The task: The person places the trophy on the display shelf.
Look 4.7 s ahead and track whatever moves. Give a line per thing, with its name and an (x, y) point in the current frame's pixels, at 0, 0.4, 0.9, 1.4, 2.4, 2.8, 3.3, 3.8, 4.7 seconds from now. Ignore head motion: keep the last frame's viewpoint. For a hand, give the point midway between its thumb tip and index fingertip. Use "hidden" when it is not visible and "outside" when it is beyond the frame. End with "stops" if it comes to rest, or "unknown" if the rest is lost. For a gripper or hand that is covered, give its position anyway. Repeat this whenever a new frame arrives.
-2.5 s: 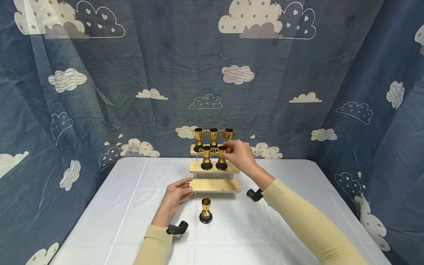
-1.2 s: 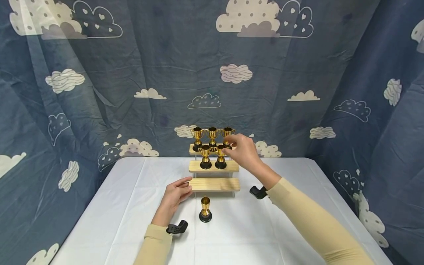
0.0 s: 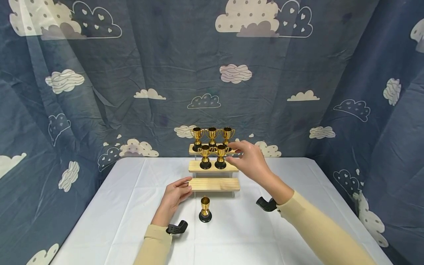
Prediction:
right hand: (232, 152) (229, 158) (226, 168) (221, 179) (215, 194) (212, 197) (210, 200) (210, 205) (209, 204)

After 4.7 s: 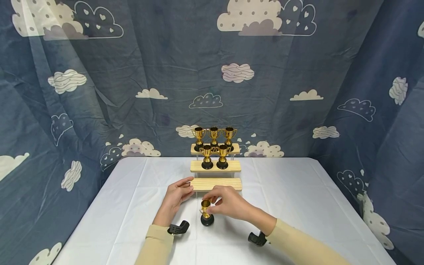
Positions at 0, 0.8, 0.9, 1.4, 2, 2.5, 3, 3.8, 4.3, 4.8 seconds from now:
small gold trophy with black base: (207, 213) (208, 208) (208, 207) (208, 204) (208, 199) (208, 195) (210, 191) (213, 186) (215, 184) (215, 180)
right hand: (210, 204) (211, 200) (212, 199) (212, 196) (212, 192) (213, 187) (214, 183) (218, 178) (220, 175) (220, 172)

